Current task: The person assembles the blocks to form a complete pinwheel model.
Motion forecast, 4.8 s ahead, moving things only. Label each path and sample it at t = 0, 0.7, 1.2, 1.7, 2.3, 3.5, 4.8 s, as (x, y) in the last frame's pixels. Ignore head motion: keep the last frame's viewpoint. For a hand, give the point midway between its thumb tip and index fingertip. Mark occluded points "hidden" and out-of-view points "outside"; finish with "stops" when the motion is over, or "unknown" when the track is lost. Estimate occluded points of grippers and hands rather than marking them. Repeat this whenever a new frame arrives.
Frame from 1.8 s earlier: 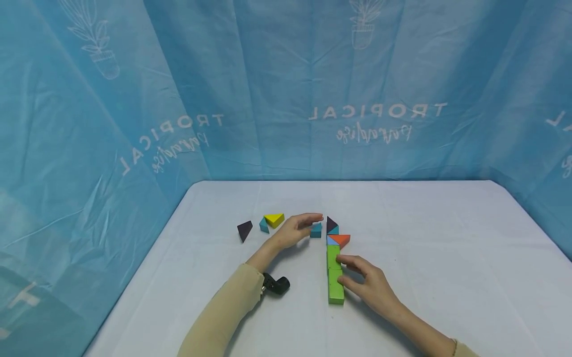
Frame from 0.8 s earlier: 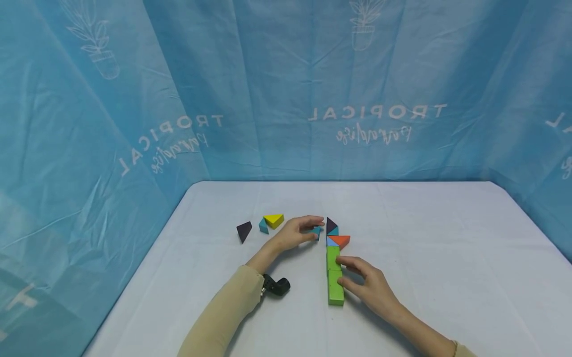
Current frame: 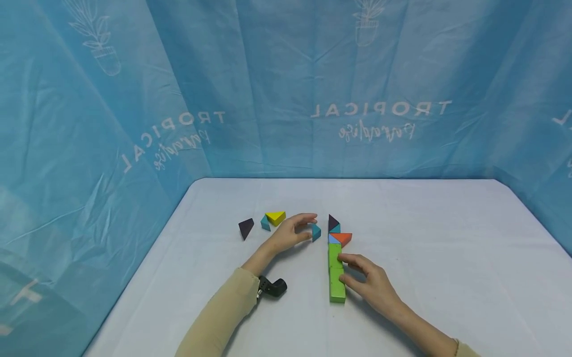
yellow triangular block: (276, 217) (276, 217) (276, 217) (276, 217) (276, 217) (277, 217) (298, 229)
left hand: (308, 225) (310, 230) (316, 220) (318, 222) (317, 221) (271, 212) (289, 224)

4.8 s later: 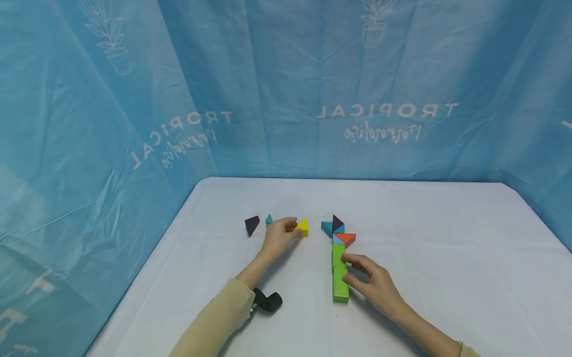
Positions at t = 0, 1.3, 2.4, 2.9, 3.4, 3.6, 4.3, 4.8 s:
yellow triangular block: (302, 228) (307, 235) (320, 229) stops
small teal triangular block: (269, 220) (269, 220) (269, 220) (269, 220) (269, 220) (269, 220) (272, 225) (280, 233)
left hand: (294, 223) (300, 228) (313, 223) (315, 224) (286, 209) (267, 208) (268, 219) (275, 223)

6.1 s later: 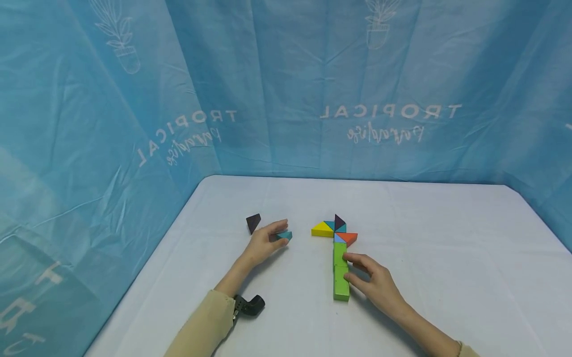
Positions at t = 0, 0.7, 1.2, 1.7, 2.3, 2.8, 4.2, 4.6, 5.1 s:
small teal triangular block: (285, 236) (287, 238) (289, 241) (291, 244) (302, 244) (324, 242) (325, 241) (328, 238) (329, 237)
left hand: (282, 231) (284, 231) (283, 235) (285, 240) (298, 241) (317, 239) (315, 240) (319, 238) (320, 236)

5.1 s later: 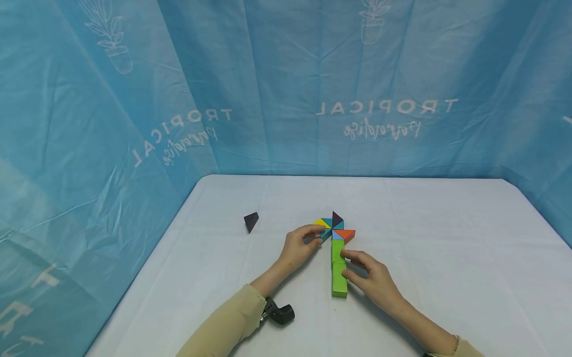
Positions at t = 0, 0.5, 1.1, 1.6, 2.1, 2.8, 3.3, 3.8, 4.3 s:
dark brown triangular block: (251, 221) (251, 221) (251, 220) (258, 221) (300, 239) (318, 251) (324, 247) (324, 245) hidden
left hand: (317, 234) (264, 210) (241, 221) (251, 223) (290, 241) (310, 251) (315, 246) (316, 244) unknown

